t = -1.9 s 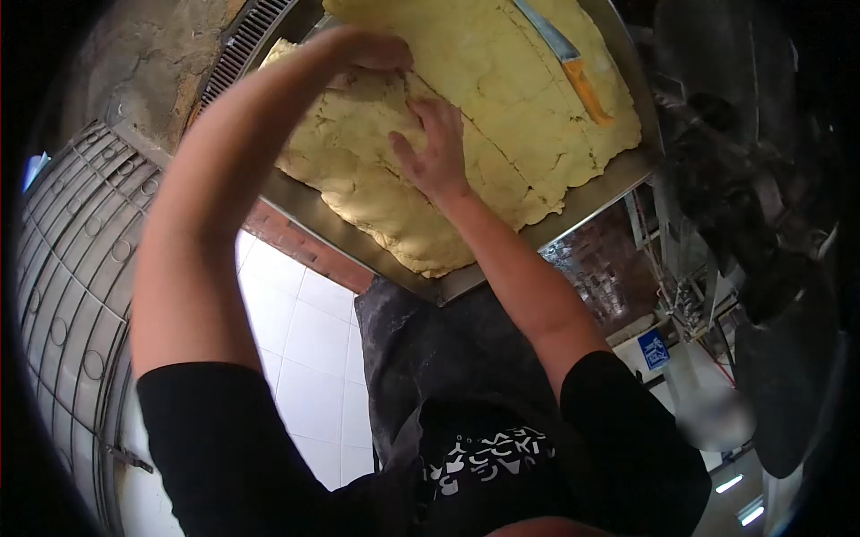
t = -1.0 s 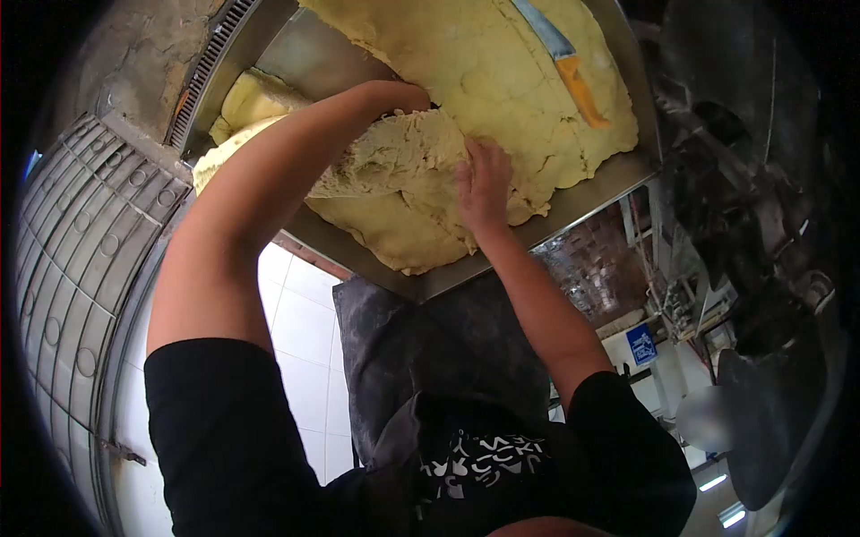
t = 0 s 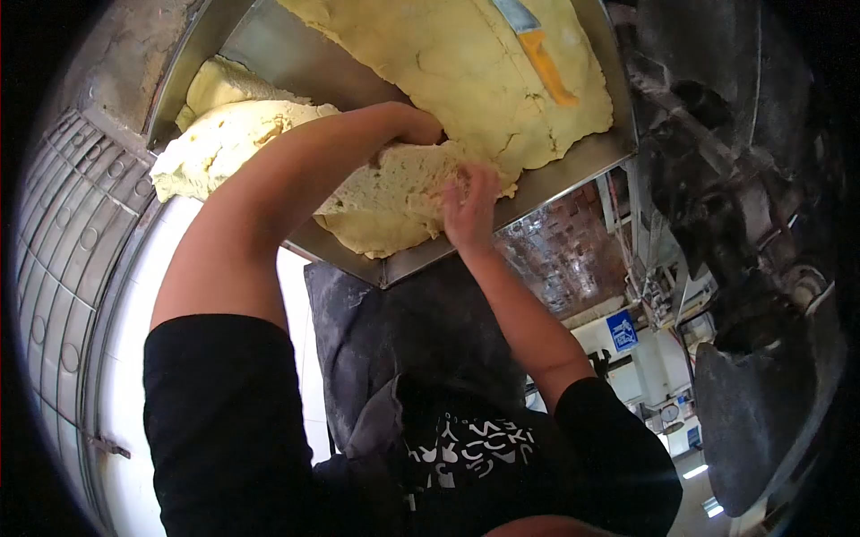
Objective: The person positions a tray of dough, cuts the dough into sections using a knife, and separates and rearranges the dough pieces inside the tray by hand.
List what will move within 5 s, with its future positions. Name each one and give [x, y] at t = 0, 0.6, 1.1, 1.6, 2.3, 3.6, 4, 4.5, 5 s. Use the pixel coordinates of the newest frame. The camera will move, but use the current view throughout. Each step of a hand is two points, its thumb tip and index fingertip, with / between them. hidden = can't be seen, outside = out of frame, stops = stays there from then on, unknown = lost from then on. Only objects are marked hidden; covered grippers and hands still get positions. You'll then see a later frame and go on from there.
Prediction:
thick rough dough strip: [343, 168] [336, 161] [314, 170] [320, 144] [326, 181] [420, 128] [420, 118] [440, 119] [434, 115]
left hand: [429, 152]/[430, 151] [449, 177]/[459, 175] [453, 181]/[450, 170] [245, 160]/[242, 103] [202, 206]/[214, 165] [394, 174]/[403, 143] [417, 163]/[410, 142] [421, 190]/[425, 158] [383, 172]/[379, 162]
right hand: [447, 181]/[464, 167] [474, 193]/[487, 186] [476, 175]/[474, 166] [433, 214]/[467, 149] [443, 246]/[476, 201] [478, 181]/[508, 135] [486, 158]/[508, 119] [493, 150]/[510, 113] [531, 71]/[559, 55]

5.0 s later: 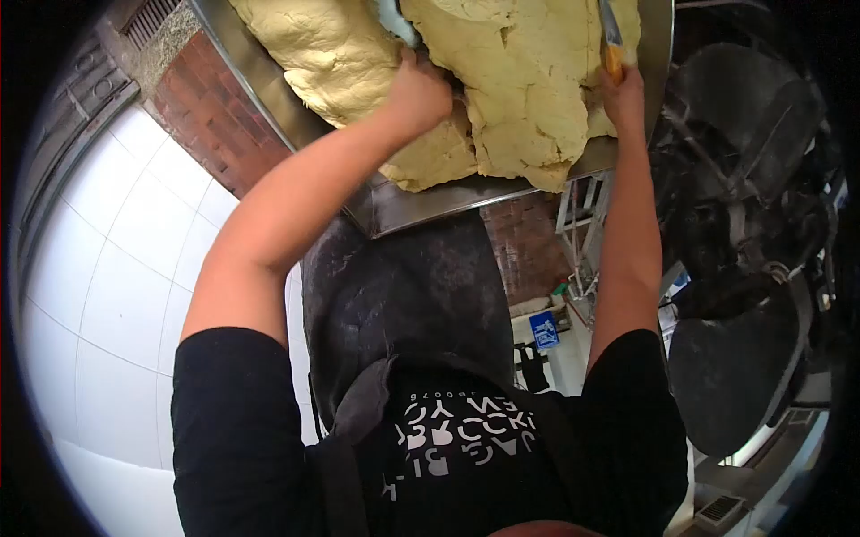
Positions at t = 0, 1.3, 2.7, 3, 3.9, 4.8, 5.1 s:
knife with orange handle: [611, 40] [465, 129] [499, 205] [487, 195] [625, 130] [612, 54] [612, 54]
thick rough dough strip: [511, 78] [511, 78] [511, 78] [511, 78] [511, 78] [439, 17] [390, 28]
left hand: [438, 104]/[433, 94] [409, 124]/[400, 125] [441, 110]/[441, 105] [424, 140]/[414, 138] [456, 136]/[450, 134] outside unknown
right hand: [601, 71]/[621, 68] [453, 165]/[469, 173] [498, 230]/[512, 234] [485, 213]/[500, 218] [636, 174]/[643, 165] [518, 151]/[561, 100] [563, 264]/[596, 185]

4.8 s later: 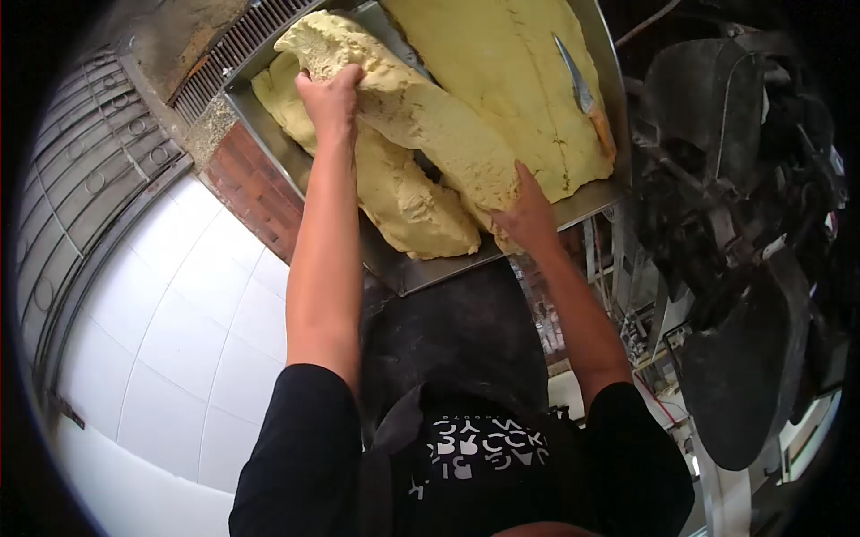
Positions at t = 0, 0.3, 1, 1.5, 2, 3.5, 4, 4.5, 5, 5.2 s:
knife with orange handle: [587, 99] [587, 99] [587, 99] [587, 99] [587, 99] [572, 97] [517, 14] [493, 3] [518, 53] [535, 86]
thick rough dough strip: [417, 114] [357, 155] [391, 159] [366, 152] [342, 148] [356, 100] stops
wide smooth dough slab: [490, 74] [490, 74] [490, 74] [490, 74] [490, 74] [493, 69] [483, 71] [476, 77] [508, 93] [508, 93]
left hand: [358, 67]/[322, 66] [262, 160]/[215, 136] [383, 47]/[355, 21] [310, 84]/[305, 85] [288, 132]/[278, 139] [432, 30]/[407, 34] [431, 21]/[396, 13] [430, 25]/[388, 15] [574, 18]/[554, 20] [588, 89]/[569, 87]
right hand: [493, 211]/[522, 161] [517, 294]/[536, 227] [455, 199]/[458, 171] [434, 155]/[434, 156] [429, 168]/[432, 166] [586, 122]/[590, 105] [546, 41]/[548, 11] [524, 24]/outside [531, 35]/[531, 47] [555, 103]/[553, 114]

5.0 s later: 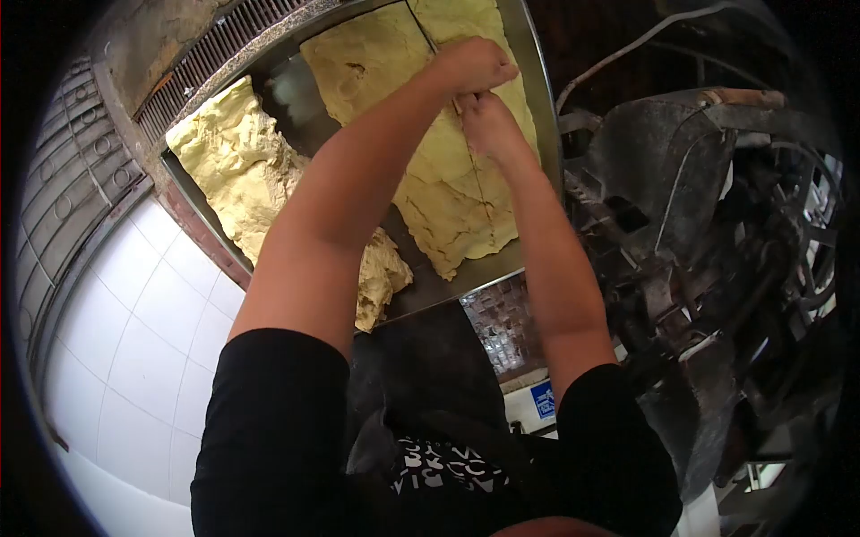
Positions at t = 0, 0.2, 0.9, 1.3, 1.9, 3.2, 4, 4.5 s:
knife with orange handle: [457, 102] [471, 139] [506, 247] [504, 253] [506, 258] [498, 278] [483, 210] [486, 213]
wide smooth dough slab: [430, 161] [430, 161] [430, 161] [420, 170] [432, 182] [427, 206] [417, 164] [409, 153]
left hand: [512, 72]/[490, 75] [521, 151]/[501, 148] [456, 242]/[431, 230] [451, 241]/[435, 225] [460, 250]/[440, 231] [431, 264]/[418, 253] [370, 103]/[353, 97] [361, 93]/[341, 92]
right hand: [459, 96]/[462, 106] [481, 170]/[481, 178] [515, 293]/[521, 263] [511, 300]/[512, 269] [517, 302]/[513, 276] [523, 319]/[503, 289] [494, 265]/[505, 241] [503, 258]/[513, 235]

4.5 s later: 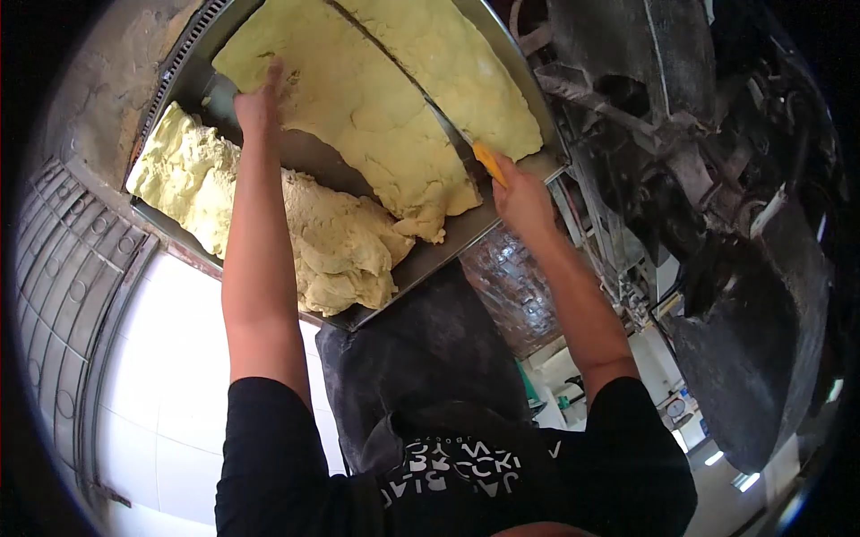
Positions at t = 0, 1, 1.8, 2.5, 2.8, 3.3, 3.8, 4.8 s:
wide smooth dough slab: [356, 107] [339, 129] [362, 134] [323, 123] [325, 123] [324, 119] [327, 123] [380, 47]
left hand: [281, 69]/[268, 79] [318, 64]/[300, 44] [370, 61]/[360, 56] [250, 131]/[257, 151] [237, 126]/[253, 120] [246, 104]/[251, 99] [223, 134]/[221, 107] [302, 99]/[286, 80]
right hand: [495, 183]/[499, 154] [486, 188]/[495, 158] [625, 243]/[636, 241] [416, 166]/[440, 125] [422, 153]/[443, 125] [421, 171]/[434, 139] [458, 206]/[477, 162] [453, 200]/[455, 177]

